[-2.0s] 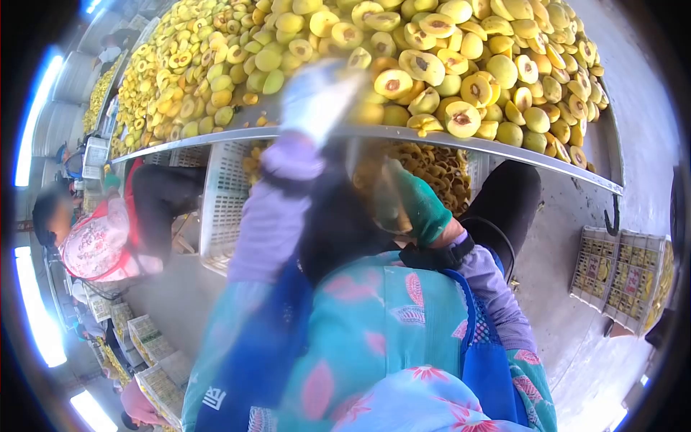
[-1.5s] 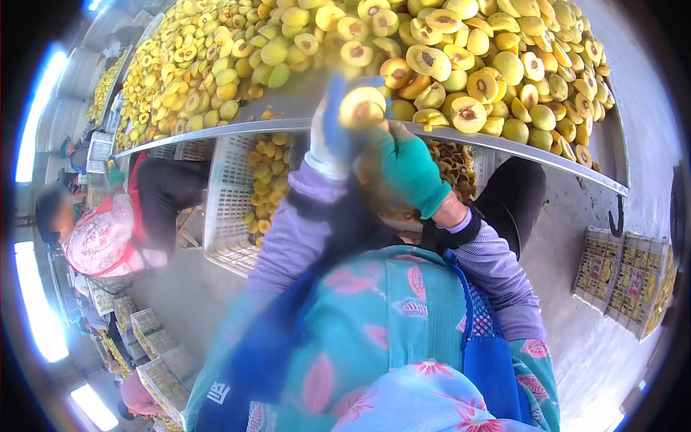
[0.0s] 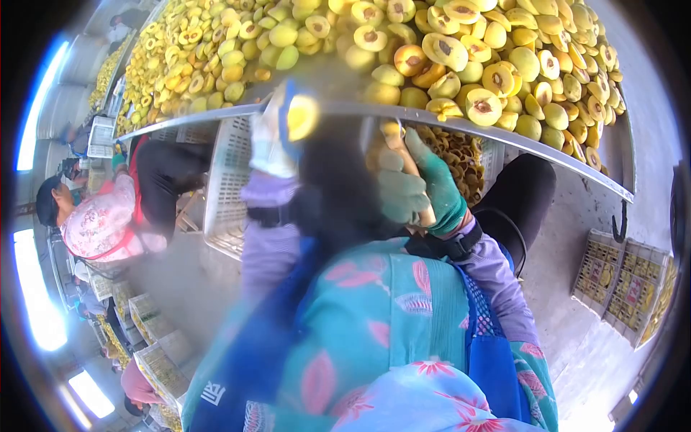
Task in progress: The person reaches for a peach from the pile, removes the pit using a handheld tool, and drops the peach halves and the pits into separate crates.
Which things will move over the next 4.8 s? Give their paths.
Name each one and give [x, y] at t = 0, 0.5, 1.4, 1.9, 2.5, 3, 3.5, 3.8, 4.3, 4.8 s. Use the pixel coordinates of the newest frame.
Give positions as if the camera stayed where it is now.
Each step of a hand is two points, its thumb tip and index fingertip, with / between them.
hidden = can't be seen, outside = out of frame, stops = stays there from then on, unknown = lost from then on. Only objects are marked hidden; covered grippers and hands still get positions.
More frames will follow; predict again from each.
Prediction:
wooden-handled pitting tool: [408, 171] [418, 161] hidden hidden [401, 182] [392, 104] [391, 104] [394, 116] [398, 140] [404, 169]
yellow peach half: [369, 38] [369, 60] [379, 96] [386, 113] hidden hidden hidden hidden hidden hidden
yellow peach half: [381, 95] [381, 95] [381, 95] [381, 95] [381, 95] [383, 85] [380, 88] [386, 98] [391, 107] [412, 115]
left hand: [313, 98]/[308, 93] [357, 49]/[373, 45] [383, 95]/[383, 84] [392, 99]/[393, 102] [358, 96]/[343, 76] [378, 86]/[382, 56] [396, 90]/[395, 84] [403, 97]/[396, 96] [400, 103]/[403, 94] [420, 97]/[424, 97]
right hand: [412, 132]/[411, 167] [400, 140]/[399, 122] [376, 146]/[374, 128] [369, 141]/[363, 138] [405, 144]/[391, 157] [391, 137]/[387, 110] [381, 146]/[381, 118] [379, 144]/[375, 120] [395, 122]/[380, 131] [412, 119]/[394, 143]

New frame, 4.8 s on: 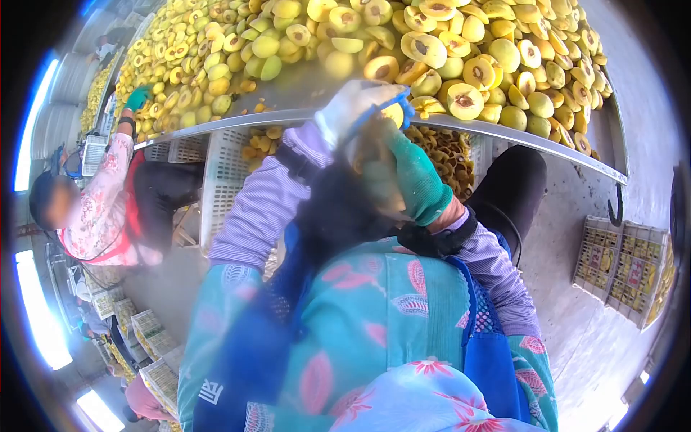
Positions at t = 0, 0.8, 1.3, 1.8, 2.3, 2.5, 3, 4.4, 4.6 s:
wooden-handled pitting tool: [387, 167] [391, 179] [381, 149] [368, 113] [370, 154] [371, 172] [387, 174] [365, 161] [390, 165]
yellow peach half: [338, 65] [338, 65] [343, 68] [345, 98] [361, 108] [362, 122] hidden hidden hidden
yellow peach half: [347, 44] [347, 44] [347, 44] [347, 44] [347, 44] [347, 44] [342, 62] [370, 108] [291, 126]
left hand: [397, 96]/[403, 96] [271, 87]/[269, 80] [341, 82]/[339, 63] [322, 74]/[357, 71] [376, 96]/[376, 85] [356, 94]/[372, 104] [343, 69]/[334, 54] [368, 78]/[390, 91] [308, 107]/[301, 98]
right hand: [391, 118]/[376, 143] [392, 146]/[376, 154] [373, 111]/[371, 97] [366, 140]/[359, 114] [360, 137]/[351, 144] [366, 130]/[360, 161] [392, 134]/[376, 149] [369, 117]/[357, 144] [390, 127]/[388, 160]

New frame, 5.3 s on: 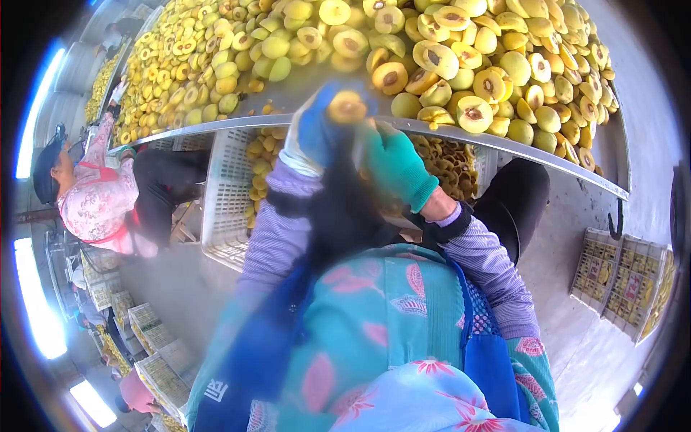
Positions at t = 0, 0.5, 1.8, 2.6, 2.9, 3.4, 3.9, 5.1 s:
wooden-handled pitting tool: [381, 163] [370, 154] [370, 191] [415, 176] [411, 176] [403, 175] [394, 175] hidden
yellow peach half: [347, 107] [373, 124] [335, 138] hidden hidden hidden hidden hidden
orange-yellow peach half: [390, 78] [390, 78] [390, 78] [397, 73] [382, 91] [385, 110] [401, 122] hidden
yellow peach half: [350, 43] [350, 43] [350, 43] [350, 43] [350, 43] [350, 43] [350, 43] [379, 98]
left hand: [343, 97]/[357, 90] [389, 121]/[383, 113] [324, 98]/[351, 115] [398, 84]/[386, 64] [385, 87]/[375, 75] [389, 109]/[388, 95] [401, 92]/[410, 105] [381, 97]/[374, 79]
right hand: [362, 131]/[361, 140] [358, 160]/[360, 150] [355, 147]/[361, 185] [416, 143]/[394, 152] [402, 123]/[403, 122] [381, 159]/[375, 132] [396, 140]/[387, 163] [382, 139]/[376, 117]

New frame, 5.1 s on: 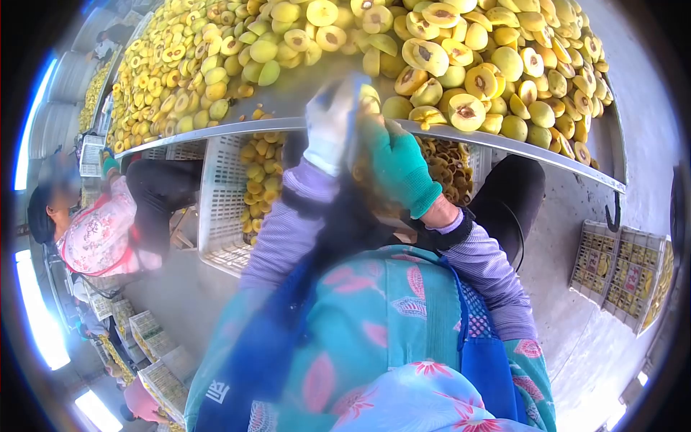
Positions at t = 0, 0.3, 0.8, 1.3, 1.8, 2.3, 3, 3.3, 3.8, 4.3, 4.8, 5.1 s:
wooden-handled pitting tool: hidden hidden [371, 165] [384, 172] [383, 175] [382, 179] [397, 108] [392, 109] [382, 140] [369, 179] [390, 190] [425, 154]
yellow peach half: [368, 100] [369, 109] [371, 114] hidden hidden hidden hidden hidden hidden hidden hidden hidden
yellow peach half: hidden [323, 100] [323, 100] [341, 99] [369, 112] hidden hidden hidden hidden hidden hidden hidden
yellow peach half: hidden hidden hidden hidden hidden hidden [390, 91] [372, 92] [372, 106] [377, 116] hidden hidden
pale yellow peach half: hidden hidden hidden hidden hidden hidden [399, 61] [399, 61] [399, 61] [399, 61] [399, 61] [390, 75]
left hand: [370, 100]/[363, 81] [362, 101]/[359, 84] [362, 96]/[376, 98] [347, 99]/[333, 81] [371, 109]/[367, 95] [268, 127]/[256, 117] [379, 99]/[386, 84] [360, 82]/[373, 76] [365, 91]/[369, 88] [380, 108]/[382, 94] [307, 94]/[290, 78] [389, 67]/[406, 51]
right hand: [373, 142]/[366, 119] [373, 154]/[363, 127] [371, 122]/[364, 149] [378, 145]/[366, 152] [357, 146]/[356, 137] [373, 137]/[372, 167] [388, 139]/[386, 107] [390, 145]/[386, 117] [377, 148]/[370, 121] [373, 131]/[358, 164] [391, 147]/[378, 168] [428, 139]/[407, 140]

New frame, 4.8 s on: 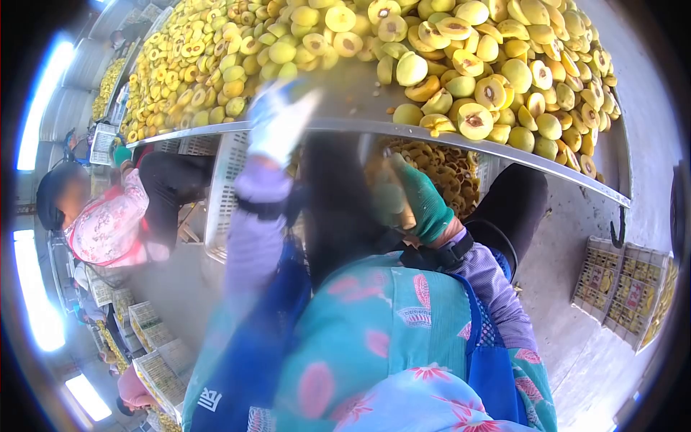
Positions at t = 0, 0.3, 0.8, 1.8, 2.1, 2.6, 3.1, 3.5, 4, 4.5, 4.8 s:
wooden-handled pitting tool: [397, 192] [433, 159] [414, 164] [372, 176] [375, 179] [397, 194] [416, 151] [428, 142] [417, 153] [403, 169] [391, 183]
pale yellow peach half: [411, 68] [402, 81] [380, 113] [388, 115] [385, 120] hidden hidden hidden hidden hidden hidden
yellow peach half: hidden hidden hidden [391, 95] [391, 95] [391, 95] [400, 98] [399, 90] [374, 109] [387, 123] [385, 123]
left hand: [324, 95]/[307, 80] [403, 74]/[419, 60] [392, 117]/[395, 98] [387, 115]/[391, 103] [387, 117]/[391, 108] [282, 110]/[278, 111] [414, 97]/[385, 86] [406, 110]/[398, 78] [388, 114]/[390, 96] [387, 118]/[389, 99] [393, 116]/[396, 113]
right hand: [401, 151]/[387, 170] [436, 144]/[416, 145] [387, 154]/[388, 128] [383, 125]/[364, 157] [382, 127]/[368, 160] [398, 161]/[385, 173] [413, 120]/[407, 132] [418, 141]/[419, 116] [397, 156]/[388, 131] [374, 160]/[378, 149] [389, 136]/[379, 168]

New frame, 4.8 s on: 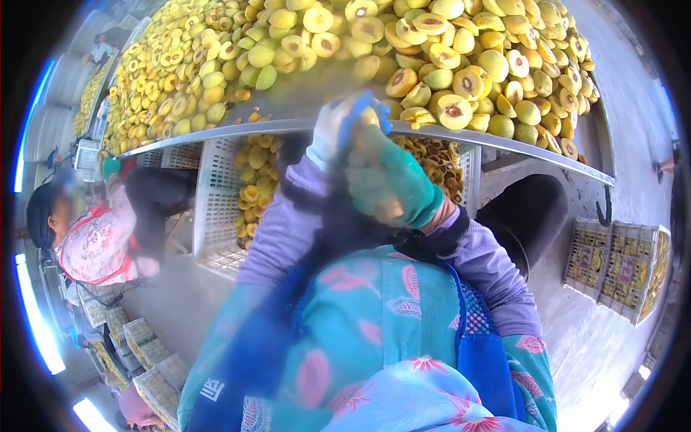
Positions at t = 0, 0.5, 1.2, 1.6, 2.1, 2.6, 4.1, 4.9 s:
wooden-handled pitting tool: [377, 175] [367, 180] hidden hidden hidden hidden [399, 134] [376, 136]
yellow peach half: [368, 117] [284, 134] hidden hidden hidden hidden hidden hidden
yellow peach half: [366, 68] [366, 68] [375, 89] [375, 102] [379, 107] [382, 107] hidden hidden
orange-yellow peach half: [401, 82] [401, 82] [401, 82] [401, 82] [401, 82] [401, 82] [348, 102] [380, 112]
left hand: [375, 110]/[378, 108] [296, 127]/[291, 117] [375, 96]/[374, 72] [376, 102]/[376, 88] [376, 107]/[374, 82] [382, 102]/[384, 93] [361, 98]/[356, 85] [376, 111]/[370, 88]
right hand: [372, 130]/[364, 161] [359, 137]/[358, 172] [374, 140]/[368, 113] [363, 153]/[363, 124] [362, 149]/[363, 124] [359, 157]/[365, 132] [378, 143]/[377, 129] [372, 152]/[372, 135]

